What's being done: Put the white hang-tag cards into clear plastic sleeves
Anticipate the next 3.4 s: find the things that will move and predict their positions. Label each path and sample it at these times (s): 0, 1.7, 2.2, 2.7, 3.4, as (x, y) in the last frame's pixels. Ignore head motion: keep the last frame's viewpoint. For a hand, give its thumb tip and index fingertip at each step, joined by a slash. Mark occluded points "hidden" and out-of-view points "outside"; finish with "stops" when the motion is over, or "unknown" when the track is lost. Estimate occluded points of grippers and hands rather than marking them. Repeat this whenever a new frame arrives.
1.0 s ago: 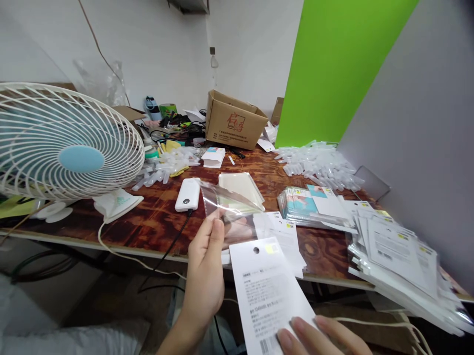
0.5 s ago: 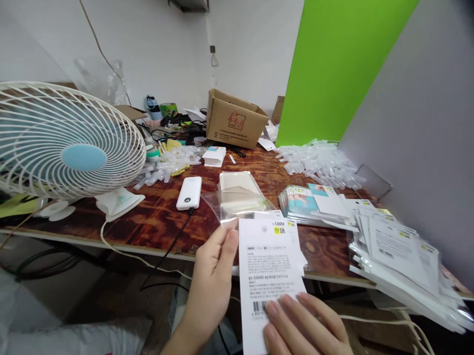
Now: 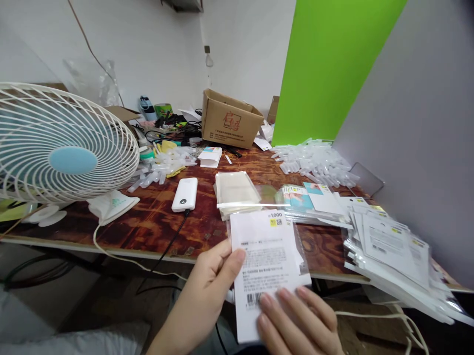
white hang-tag card: (265, 271) (261, 267) (278, 283) (413, 235) (389, 235)
clear plastic sleeve: (264, 266) (261, 272) (278, 287) (412, 237) (386, 240)
clear plastic sleeve: hidden hidden hidden (255, 274) (235, 249)
left hand: (246, 249)/(258, 237) (261, 313)/(281, 302) unknown
right hand: (278, 331)/(260, 321) (275, 289)/(271, 248) (312, 333)/(304, 308) (405, 258)/(397, 257) (365, 239)/(377, 217)

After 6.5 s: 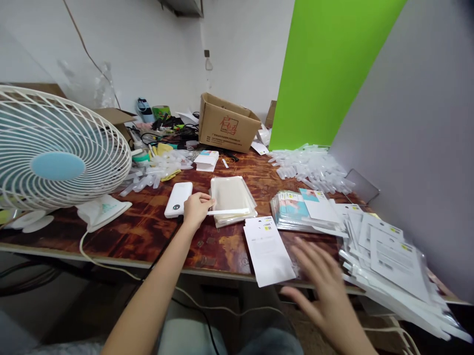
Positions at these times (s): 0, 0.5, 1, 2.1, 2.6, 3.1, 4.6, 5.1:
white hang-tag card: (269, 252) (273, 258) (254, 293) (283, 284) (364, 272) (406, 269) stops
clear plastic sleeve: (230, 196) (211, 204) (222, 230) (280, 284) (362, 280) (405, 273) stops
white hang-tag card: hidden hidden (269, 248) (269, 248) (269, 248) (269, 248) (258, 281) (255, 277)
clear plastic sleeve: hidden hidden hidden hidden hidden hidden (210, 190) (246, 250)
left hand: (214, 196)/(211, 200) (194, 202)/(191, 202) (215, 233)/(221, 223) (265, 296)/(273, 276) (261, 254)/(269, 260) (217, 205)/(212, 205) (191, 200)/(195, 202) (223, 244)/(231, 230)
right hand: (293, 281)/(296, 251) (292, 290)/(276, 270) (272, 335)/(253, 317) (279, 350)/(276, 291) (356, 328)/(352, 319) unknown

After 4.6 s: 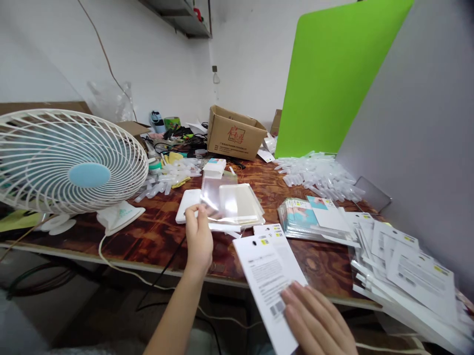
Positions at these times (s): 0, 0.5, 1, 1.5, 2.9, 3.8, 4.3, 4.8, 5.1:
white hang-tag card: (270, 288) (267, 284) (265, 271) (269, 265) (413, 270) stops
clear plastic sleeve: (220, 197) (256, 257) (260, 263) (267, 267) (412, 275) stops
white hang-tag card: (285, 254) (285, 254) (285, 254) hidden (281, 259) (274, 283) (267, 305) (262, 280) (256, 281)
clear plastic sleeve: hidden hidden hidden hidden (227, 257) (247, 255) (235, 259) (255, 275) (253, 278)
left hand: (203, 207)/(206, 209) (235, 249)/(241, 236) (240, 270)/(245, 253) (261, 296)/(264, 272) (226, 257)/(226, 245) (243, 236)/(254, 226) (229, 232)/(244, 223) (251, 258)/(269, 252) (251, 282)/(263, 269)
right hand: (296, 331)/(282, 314) (287, 329)/(268, 306) (291, 312)/(270, 292) (277, 306)/(271, 268) (288, 286)/(277, 273) unknown

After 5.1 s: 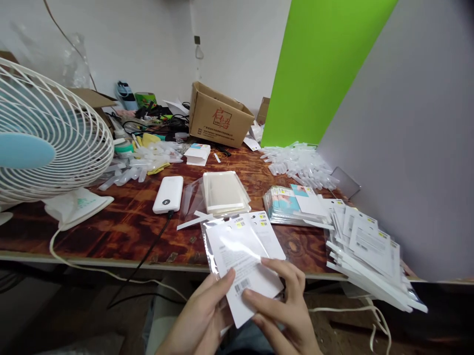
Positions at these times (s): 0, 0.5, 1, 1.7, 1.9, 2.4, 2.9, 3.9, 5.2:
white hang-tag card: (243, 268) (304, 260) (383, 253) (383, 253) (383, 253) (383, 253) (383, 253) (383, 253) hidden
clear plastic sleeve: (240, 266) (303, 267) (381, 257) (381, 257) (381, 257) (381, 257) (381, 257) (381, 257) hidden
white hang-tag card: (268, 237) (268, 237) (268, 237) (266, 249) (298, 258) (247, 271) (242, 279) (240, 282) (377, 246)
clear plastic sleeve: (193, 203) (193, 203) (194, 201) (209, 207) (243, 231) (231, 230) (230, 243) (227, 222) (375, 251)
left hand: (238, 270)/(249, 256) (257, 264)/(272, 256) (195, 215)/(181, 215) (199, 225)/(204, 216) (226, 239)/(238, 231) (218, 234)/(200, 224) (214, 238)/(207, 225) (197, 231)/(238, 215) (217, 206)/(207, 199)
right hand: (259, 309)/(246, 299) (317, 301)/(317, 280) (293, 276)/(297, 250) (279, 274)/(266, 266) (309, 295)/(310, 280) (271, 300)/(254, 287) (259, 312)/(244, 298) (263, 321)/(244, 301) (370, 266)/(375, 257)

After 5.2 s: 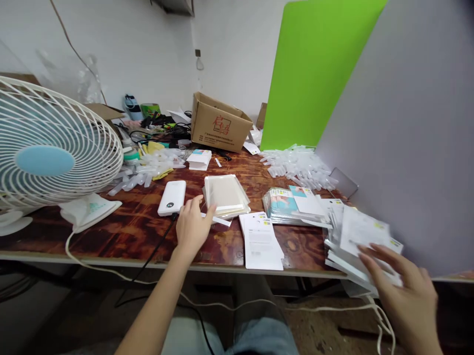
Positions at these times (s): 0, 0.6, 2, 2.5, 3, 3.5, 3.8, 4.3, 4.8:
white hang-tag card: (261, 243) (268, 242) (241, 259) (247, 234) (349, 248) (364, 247) stops
clear plastic sleeve: (220, 204) (206, 204) (238, 223) (248, 240) (345, 253) (362, 251) stops
white hang-tag card: hidden hidden hidden hidden (259, 241) (259, 241) (265, 243) (237, 288) (245, 289)
clear plastic sleeve: hidden hidden hidden hidden (223, 193) (224, 193) (224, 194) (228, 227) (222, 202)
left hand: (217, 207)/(208, 202) (203, 207)/(197, 213) (218, 256)/(233, 243) (223, 287)/(246, 268) (242, 238)/(247, 232) (213, 199)/(206, 205) (206, 195)/(204, 198) (213, 214)/(214, 219) (214, 220)/(221, 214)
right hand: (364, 261)/(368, 253) (279, 267)/(265, 256) (266, 294)/(246, 279) (259, 276)/(272, 247) (354, 278)/(375, 264) (264, 267)/(267, 242) (277, 267)/(267, 256) (265, 319)/(252, 309) (276, 329)/(257, 313)

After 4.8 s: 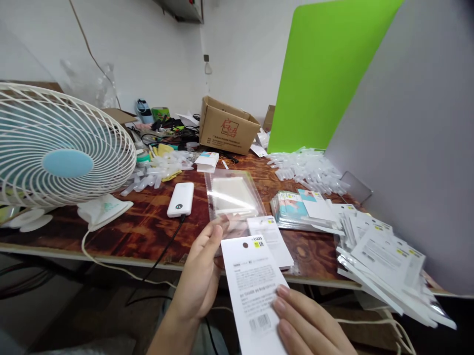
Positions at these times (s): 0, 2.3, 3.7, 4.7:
white hang-tag card: (258, 296) (243, 296) (245, 289) (272, 267)
clear plastic sleeve: (234, 205) (221, 218) (221, 256) (270, 265)
left hand: (225, 223)/(232, 217) (228, 243)/(228, 236) (224, 278)/(233, 259) (249, 292)/(250, 268)
right hand: (291, 340)/(270, 321) outside/(266, 326) (301, 332)/(275, 314) (292, 312)/(278, 299)

